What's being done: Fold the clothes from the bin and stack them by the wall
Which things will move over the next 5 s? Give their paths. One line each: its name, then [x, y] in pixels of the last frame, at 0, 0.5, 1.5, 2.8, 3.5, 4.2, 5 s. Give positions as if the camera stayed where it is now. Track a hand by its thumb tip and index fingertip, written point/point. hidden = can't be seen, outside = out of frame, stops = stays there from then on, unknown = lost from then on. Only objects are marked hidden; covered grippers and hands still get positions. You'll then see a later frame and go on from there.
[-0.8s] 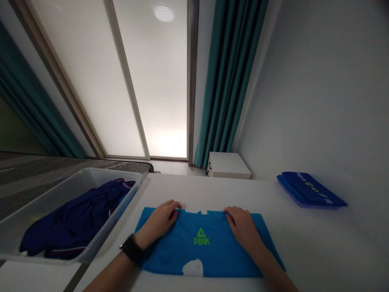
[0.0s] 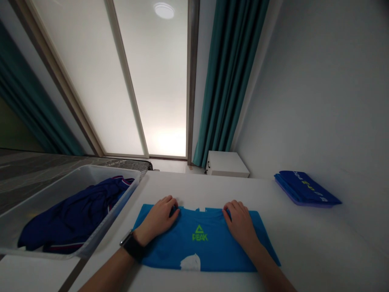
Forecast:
light blue T-shirt with white print: [202, 238] [203, 238] [201, 237] [201, 236] [213, 232] [214, 226] [215, 238]
left hand: [178, 209]/[178, 211] [176, 207]/[177, 208] [189, 228]/[196, 209] [188, 219]/[194, 209] [201, 232]/[204, 208] [201, 236]/[210, 218] [205, 272]/[204, 274]
right hand: [225, 208]/[225, 212] [227, 209]/[222, 209] [203, 227]/[204, 208] [218, 219]/[221, 203] [205, 210]/[208, 196] [207, 211]/[206, 196] [218, 262]/[218, 267]

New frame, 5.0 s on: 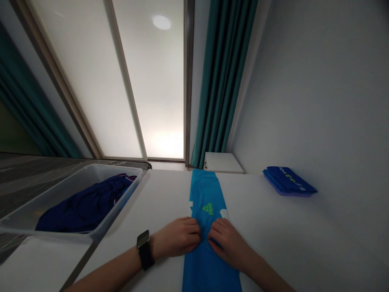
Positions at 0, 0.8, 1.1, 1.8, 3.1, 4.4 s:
light blue T-shirt with white print: [208, 221] [210, 228] [210, 227] [209, 215] [206, 203] [206, 201]
left hand: [200, 245]/[199, 248] outside outside [203, 247]/[207, 246] [193, 200]/[199, 193] [195, 202]/[198, 197]
right hand: [211, 240]/[211, 244] outside outside [220, 260]/[218, 262] [210, 210]/[210, 213] [208, 200]/[208, 201]

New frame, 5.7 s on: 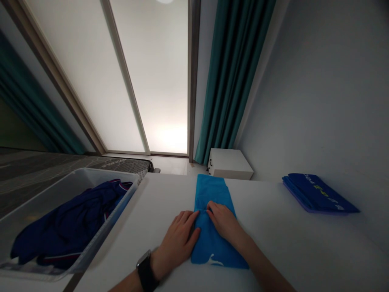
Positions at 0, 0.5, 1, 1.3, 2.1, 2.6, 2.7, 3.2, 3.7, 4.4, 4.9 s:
light blue T-shirt with white print: [214, 219] [216, 219] [215, 217] [214, 219] [216, 220] [216, 218] [216, 218] [215, 216] [215, 220] [212, 235] [211, 236]
left hand: [200, 228]/[201, 212] [211, 250]/[216, 229] [207, 245]/[214, 224] [192, 227]/[196, 220] [196, 245]/[199, 237] [206, 244]/[215, 225] [210, 244]/[217, 223] [205, 244]/[214, 221] [209, 252]/[215, 228] [205, 271]/[216, 244] [202, 271]/[211, 239]
right hand: [209, 209]/[207, 212] [210, 208]/[208, 209] [209, 241]/[208, 219] [208, 241]/[209, 218] [209, 241]/[209, 218] [210, 241]/[209, 218] [211, 241]/[209, 218] [219, 239]/[221, 217] [219, 244]/[219, 220] [216, 255]/[210, 229] [214, 257]/[209, 230]

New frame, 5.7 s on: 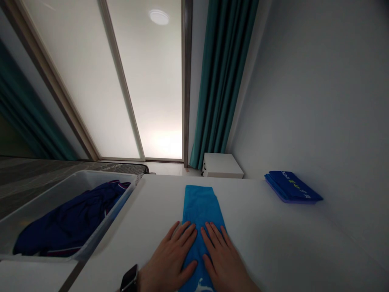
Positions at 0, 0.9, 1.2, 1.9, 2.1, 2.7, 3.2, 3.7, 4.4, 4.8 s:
left hand: [196, 263]/[202, 232] [191, 243]/[195, 218] [191, 243]/[196, 218] [185, 206]/[185, 210] [189, 206]/[184, 212] [190, 210]/[189, 210] [189, 208]/[187, 213] [188, 208]/[186, 212] [188, 209]/[189, 210] [188, 209]/[189, 210]
right hand: [203, 254]/[200, 229] [213, 216]/[209, 207] [206, 211]/[211, 197] [214, 208]/[214, 197] [214, 208]/[213, 198] [214, 208]/[214, 198] [214, 209]/[212, 198] [210, 213]/[209, 200] [217, 226]/[219, 230] [217, 226]/[220, 230]

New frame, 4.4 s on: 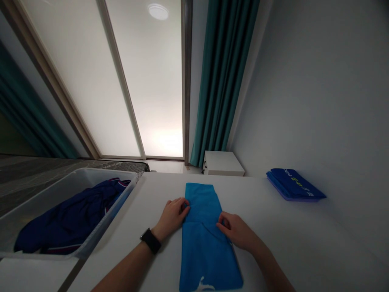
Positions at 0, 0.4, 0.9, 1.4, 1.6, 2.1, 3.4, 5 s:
light blue T-shirt with white print: [205, 231] [205, 232] [207, 232] [206, 232] [205, 232] [205, 233] [205, 237] [208, 220]
left hand: [188, 207]/[189, 208] [189, 207]/[189, 208] [202, 239]/[211, 234] [190, 276]/[208, 242] [189, 276]/[206, 242] [185, 290]/[203, 254] [195, 276]/[199, 267] [197, 222]/[200, 214]
right hand: [218, 224]/[220, 228] [218, 224]/[221, 229] [220, 223]/[218, 223] [217, 264]/[206, 237] [218, 267]/[208, 237] [212, 287]/[208, 264] [224, 287]/[209, 254] [201, 213]/[202, 214]

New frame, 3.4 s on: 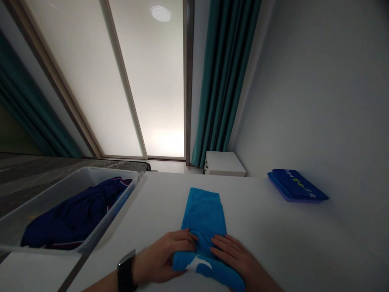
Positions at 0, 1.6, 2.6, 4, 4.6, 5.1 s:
light blue T-shirt with white print: [205, 236] [208, 219] [206, 214] [202, 212] [203, 214] [186, 213]
left hand: [194, 274]/[198, 265] [197, 221]/[200, 213] [186, 219]/[188, 207] [201, 215]/[201, 197] [198, 212]/[202, 199] [201, 216]/[205, 197]
right hand: [223, 286]/[209, 253] [201, 212]/[202, 213] [195, 194]/[197, 198] [203, 210]/[201, 196] [210, 205]/[207, 195] [211, 225]/[200, 217]

